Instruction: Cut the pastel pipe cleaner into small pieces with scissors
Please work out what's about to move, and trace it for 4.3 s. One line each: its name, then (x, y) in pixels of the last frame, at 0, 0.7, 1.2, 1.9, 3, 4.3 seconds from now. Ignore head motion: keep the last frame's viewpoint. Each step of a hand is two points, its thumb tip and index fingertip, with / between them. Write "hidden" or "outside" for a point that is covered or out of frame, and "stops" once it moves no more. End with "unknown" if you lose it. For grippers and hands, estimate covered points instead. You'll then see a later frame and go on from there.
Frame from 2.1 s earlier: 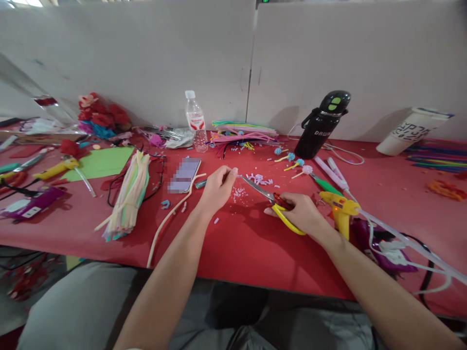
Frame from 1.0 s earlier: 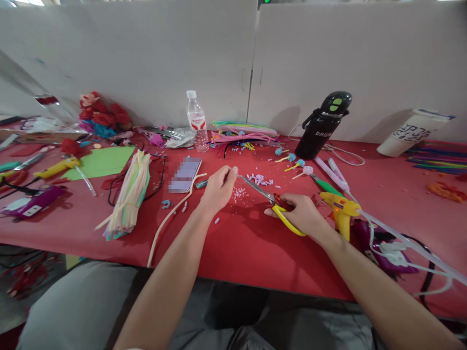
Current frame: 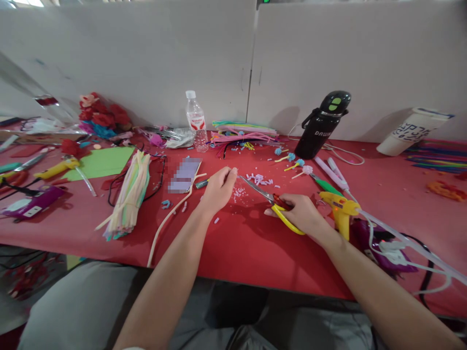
left hand: (236, 170)/(233, 184) (236, 169)/(232, 186) (236, 169)/(232, 185) (237, 169)/(232, 185) (238, 169)/(232, 185) (211, 189)/(195, 201)

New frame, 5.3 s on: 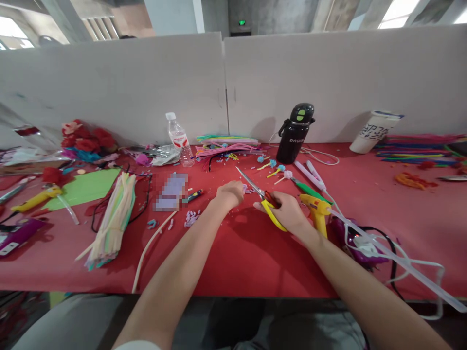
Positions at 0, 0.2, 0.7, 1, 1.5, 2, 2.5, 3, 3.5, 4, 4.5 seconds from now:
yellow and red handled scissors: (264, 198) (264, 198) (264, 198) (265, 198) (260, 206) (259, 207) (259, 209) stops
short lilac pipe cleaner piece: hidden hidden hidden (239, 188) (219, 180) (227, 182) (229, 181) (226, 180) (220, 185) stops
left hand: (244, 192)/(242, 192) (242, 191)/(239, 191) (245, 195)/(244, 192) (239, 189)/(239, 191) (220, 185)/(218, 182) (225, 185)/(227, 186) (227, 185)/(228, 189) (224, 183)/(227, 188) (216, 185)/(217, 191) stops
right hand: (258, 206)/(277, 207) (258, 205)/(277, 207) (258, 205)/(275, 207) (257, 205)/(275, 207) (253, 214)/(271, 213) (251, 216)/(269, 214) (253, 214)/(270, 218) (253, 213)/(271, 220) (252, 216)/(271, 216) stops

